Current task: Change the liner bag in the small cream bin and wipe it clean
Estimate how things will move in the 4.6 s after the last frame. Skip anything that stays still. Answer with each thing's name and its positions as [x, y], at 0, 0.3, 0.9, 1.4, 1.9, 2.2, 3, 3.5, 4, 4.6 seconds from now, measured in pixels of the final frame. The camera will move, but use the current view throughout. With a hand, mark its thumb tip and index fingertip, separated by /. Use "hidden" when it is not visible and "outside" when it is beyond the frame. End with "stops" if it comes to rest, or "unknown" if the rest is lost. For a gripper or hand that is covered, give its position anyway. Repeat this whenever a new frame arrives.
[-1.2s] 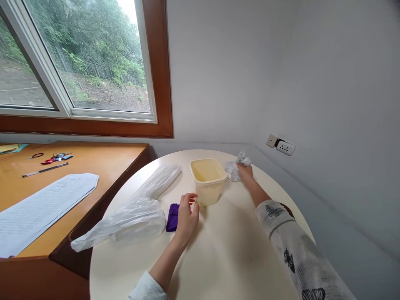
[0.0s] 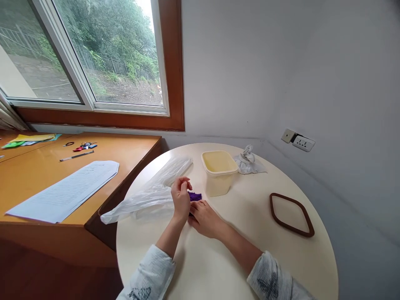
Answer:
purple cloth: [195, 197] [198, 201] [206, 207] [221, 208] [223, 205] [222, 206] [229, 205] [242, 186] [242, 195] [238, 206]
small cream bin: [219, 171] [219, 171] [219, 171] [219, 171] [219, 171] [219, 171] [219, 171] [219, 171] [222, 183] [228, 188]
left hand: [186, 183]/[190, 182] [189, 184]/[192, 183] [195, 188]/[199, 187] [208, 187]/[210, 191] [220, 197]/[216, 201] [219, 195]/[218, 200] [211, 188]/[209, 196] [211, 189]/[206, 177] [219, 195]/[208, 177] [223, 205]/[208, 181]
right hand: [189, 219]/[185, 213] [197, 215]/[191, 214] [215, 217]/[208, 215] [227, 199]/[223, 196] [232, 194]/[224, 192] [225, 201]/[220, 194] [230, 200]/[227, 196] [241, 185]/[241, 182] [239, 188]/[237, 187] [236, 193]/[236, 186]

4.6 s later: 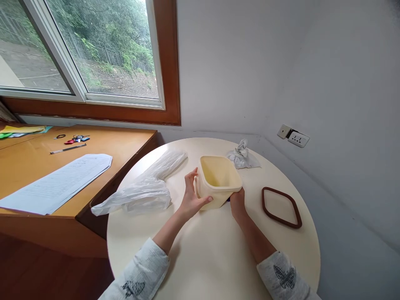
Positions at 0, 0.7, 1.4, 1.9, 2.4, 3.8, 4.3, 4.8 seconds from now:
purple cloth: [228, 199] [241, 187] [257, 172] [211, 194] [206, 186] [218, 214] [217, 208] [220, 196]
small cream bin: [218, 181] [217, 184] [220, 187] [220, 191] [222, 192] hidden [227, 199] [230, 202]
left hand: [213, 197]/[199, 174] [217, 203]/[197, 164] [219, 212]/[198, 169] [219, 216]/[199, 173] [219, 219]/[200, 174] unknown
right hand: [228, 186]/[228, 179] [228, 185]/[227, 180] [260, 166]/[258, 162] [207, 185]/[205, 183] [209, 202]/[204, 198] [224, 214]/[213, 222] [214, 217]/[212, 220] [216, 209]/[219, 214]

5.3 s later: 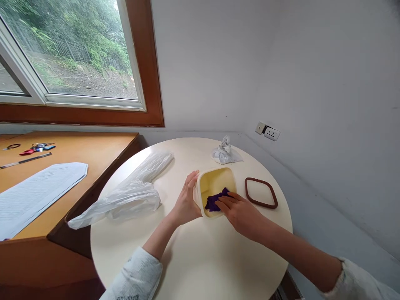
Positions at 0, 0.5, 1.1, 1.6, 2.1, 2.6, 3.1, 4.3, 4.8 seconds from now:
purple cloth: [216, 201] [198, 190] [198, 199] [200, 197] [203, 195] [205, 193] [213, 202] [193, 197] [201, 197]
small cream bin: [216, 192] [211, 178] [206, 181] [208, 185] [210, 187] [212, 191] [212, 191] hidden [210, 186]
left hand: [212, 212]/[198, 175] [205, 200]/[189, 174] [204, 199]/[183, 172] [207, 205]/[189, 173] [207, 205]/[194, 175] [208, 206]/[196, 176] [209, 211]/[196, 174] unknown
right hand: [227, 213]/[216, 205] [201, 200]/[198, 189] [200, 210]/[197, 209] [200, 200]/[201, 210] unknown

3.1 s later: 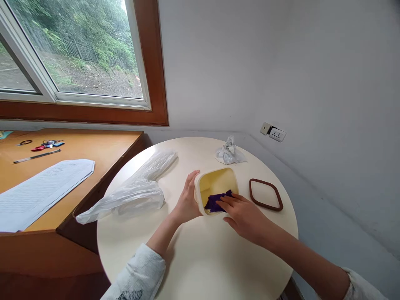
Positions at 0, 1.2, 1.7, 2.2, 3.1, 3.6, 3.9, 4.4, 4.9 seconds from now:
purple cloth: [217, 202] [197, 197] [204, 196] [208, 185] [218, 207] [211, 198] [196, 196] [203, 203] [204, 194]
small cream bin: [216, 191] hidden [214, 186] [215, 190] [215, 190] [218, 175] [208, 177] [209, 182] [213, 186]
right hand: [225, 217]/[216, 203] [195, 200]/[198, 205] [204, 201]/[202, 205] [202, 198]/[202, 194] [236, 211]/[216, 206] [223, 204]/[210, 193] [202, 204]/[195, 194] [210, 211]/[204, 211] [203, 201]/[199, 205]

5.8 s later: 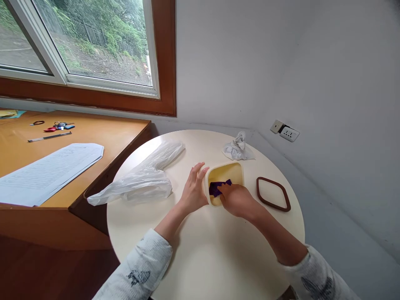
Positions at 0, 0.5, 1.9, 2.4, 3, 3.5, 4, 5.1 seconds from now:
purple cloth: [217, 187] [224, 195] [207, 189] [196, 182] [190, 161] [205, 146] [209, 146] [230, 163]
small cream bin: [224, 183] [221, 180] [217, 170] [217, 168] [216, 165] [208, 170] [208, 169] [213, 169]
left hand: [217, 198]/[209, 168] [218, 203]/[203, 164] [216, 190]/[196, 163] unknown
right hand: [224, 195]/[221, 197] [233, 202]/[222, 194] [219, 202]/[208, 187] [206, 197]/[194, 180] [191, 171]/[187, 156] [210, 155]/[205, 141] [217, 155]/[212, 142] [238, 175]/[233, 162]

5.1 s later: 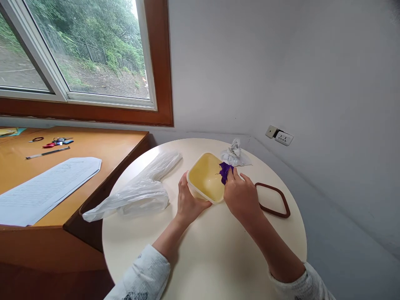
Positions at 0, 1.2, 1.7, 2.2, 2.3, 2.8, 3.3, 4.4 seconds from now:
purple cloth: [225, 172] [210, 194] [206, 195] [214, 181] [219, 179] [232, 174] [231, 178] [227, 186]
small cream bin: [208, 178] [207, 177] [205, 176] [198, 173] [197, 173] [193, 171] [197, 168] [197, 167]
left hand: [212, 199]/[189, 172] [208, 196]/[187, 173] [205, 193]/[186, 174] unknown
right hand: [233, 183]/[228, 170] [207, 198]/[215, 200] [204, 199]/[208, 199] [209, 182]/[214, 189] [216, 175]/[216, 181] [235, 175]/[235, 175] [233, 177]/[232, 175] [235, 185]/[230, 180]

